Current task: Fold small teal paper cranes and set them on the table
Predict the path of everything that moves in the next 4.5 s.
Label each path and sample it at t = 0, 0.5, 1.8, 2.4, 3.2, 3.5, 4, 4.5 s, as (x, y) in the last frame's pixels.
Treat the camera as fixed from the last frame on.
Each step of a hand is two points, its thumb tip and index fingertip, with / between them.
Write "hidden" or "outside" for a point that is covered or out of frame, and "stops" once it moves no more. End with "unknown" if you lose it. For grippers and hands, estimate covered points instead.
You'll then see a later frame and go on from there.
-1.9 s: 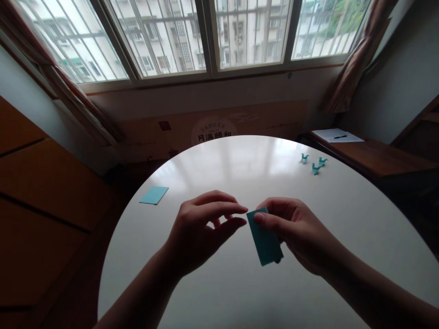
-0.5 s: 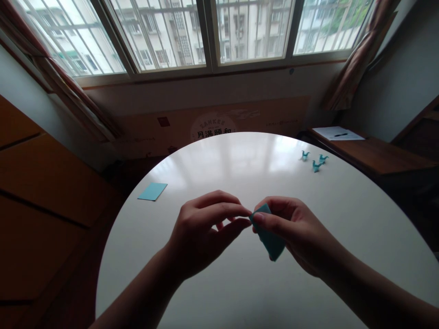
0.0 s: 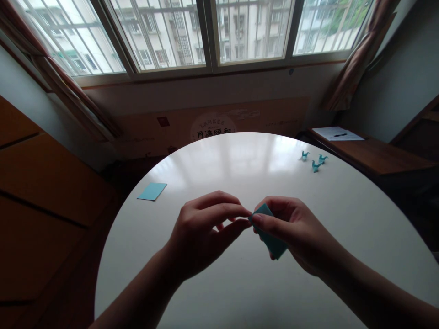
folded teal paper: (269, 233) (269, 232) (264, 223) (264, 223) (261, 215) (254, 225) (238, 210) (247, 214)
left hand: (250, 223)/(253, 220) (251, 222)/(252, 219) (255, 222)/(250, 221) (254, 219)/(250, 220) (250, 208)/(247, 212) (250, 210)/(247, 212) (235, 194)/(232, 200) (239, 198)/(234, 204)
right hand: (253, 223)/(252, 226) (252, 221)/(253, 225) (257, 208)/(260, 212) (259, 200)/(261, 208) (256, 200)/(257, 206) (245, 214)/(247, 217) (250, 214)/(249, 214) (252, 218)/(246, 190)

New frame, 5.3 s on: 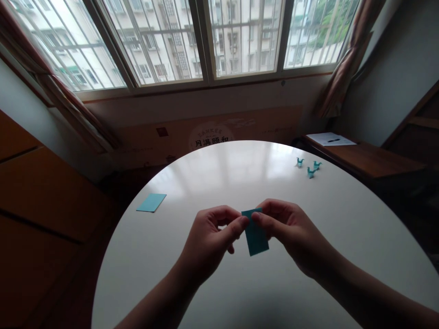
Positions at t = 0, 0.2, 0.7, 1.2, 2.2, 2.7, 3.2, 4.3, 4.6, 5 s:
folded teal paper: (255, 232) (256, 234) (260, 236) (260, 234) (264, 231) stops
left hand: (252, 221)/(249, 229) (253, 223)/(250, 230) (255, 224)/(250, 233) (245, 222)/(247, 213) (247, 227)/(250, 222) (247, 229)/(250, 225) (250, 227)/(255, 225) (252, 231)/(251, 231) stops
right hand: (253, 216)/(252, 225) (253, 217)/(255, 227) (257, 208)/(260, 225) (251, 215)/(250, 224) (251, 226)/(247, 230) (252, 228)/(250, 233) (252, 228)/(251, 233) (255, 219)/(258, 224) (256, 216)/(260, 218) (258, 217)/(261, 221)

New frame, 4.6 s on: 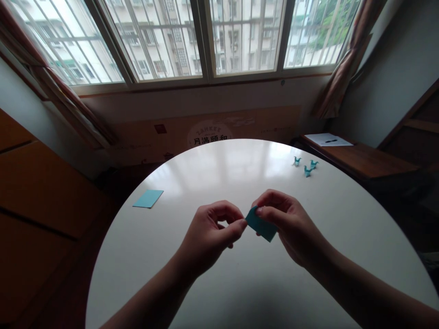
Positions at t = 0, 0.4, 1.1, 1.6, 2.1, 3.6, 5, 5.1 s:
folded teal paper: (261, 224) (262, 224) (246, 231) (255, 238) (249, 232) (246, 219) (245, 202) (244, 201)
left hand: (249, 225)/(247, 227) (250, 224)/(247, 227) (239, 226)/(245, 229) (240, 226)/(243, 231) (235, 214)/(236, 222) (246, 217)/(244, 221) (222, 191)/(226, 199) (221, 188)/(225, 200)
right hand: (252, 211)/(255, 213) (253, 212)/(257, 216) (244, 229)/(243, 231) (244, 228)/(244, 231) (245, 225)/(248, 229) (245, 219)/(246, 223) (249, 196)/(249, 199) (248, 196)/(247, 199)

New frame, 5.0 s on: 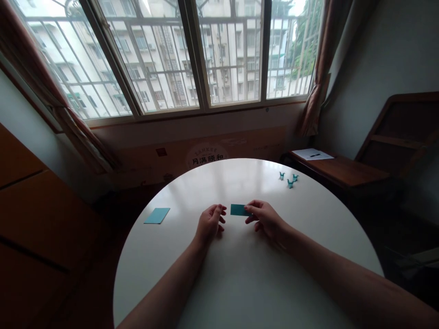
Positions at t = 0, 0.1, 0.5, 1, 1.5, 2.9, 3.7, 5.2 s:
folded teal paper: (240, 210) (240, 210) (238, 216) (239, 221) (238, 213) (240, 226) (240, 229) (241, 213)
left hand: (222, 202)/(226, 209) (221, 200)/(225, 210) (227, 204)/(227, 210) (239, 214)/(234, 226) (233, 210)/(231, 217) (238, 224)/(239, 225) (229, 231)/(232, 230) (236, 210)/(235, 223)
right hand: (243, 205)/(243, 208) (242, 205)/(242, 208) (239, 209)/(239, 212) (239, 212)/(242, 215) (241, 208)/(246, 214) (238, 225)/(237, 225) (243, 228)/(241, 229) (246, 206)/(251, 209)

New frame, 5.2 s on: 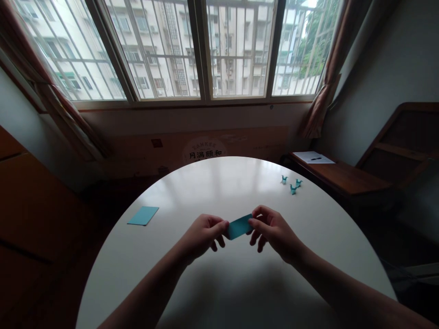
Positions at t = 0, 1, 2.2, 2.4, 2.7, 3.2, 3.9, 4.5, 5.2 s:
folded teal paper: (240, 227) (226, 241) (228, 241) (229, 238) (231, 239) (232, 228) (240, 215) (237, 222) (243, 235)
left hand: (234, 223)/(231, 238) (236, 227)/(233, 244) (237, 233)/(235, 240) (237, 231)/(235, 238) (238, 230)/(238, 237) (243, 227)/(237, 227) (238, 217)/(238, 219) (241, 231)/(239, 230) (243, 243)/(242, 226)
right hand: (247, 220)/(252, 222) (239, 246)/(236, 243) (238, 249)/(239, 244) (239, 245)/(239, 236) (240, 238)/(242, 237) (242, 232)/(244, 231) (243, 229)/(243, 228) (243, 233)/(242, 221) (241, 249)/(243, 245)

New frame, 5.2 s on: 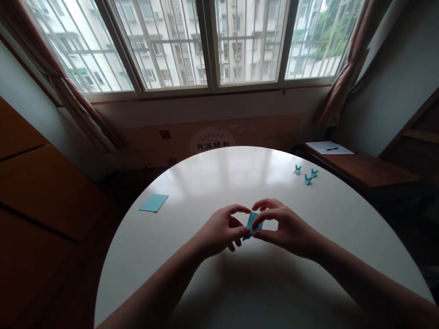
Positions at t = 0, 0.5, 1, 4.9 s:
folded teal paper: (253, 224) (253, 231) (259, 254) (262, 255)
left hand: (253, 231)/(252, 214) (248, 232)/(250, 234) (241, 303)/(247, 310) unknown
right hand: (251, 237)/(253, 234) (254, 245)/(255, 241) (267, 265)/(265, 268) (264, 251)/(264, 257)

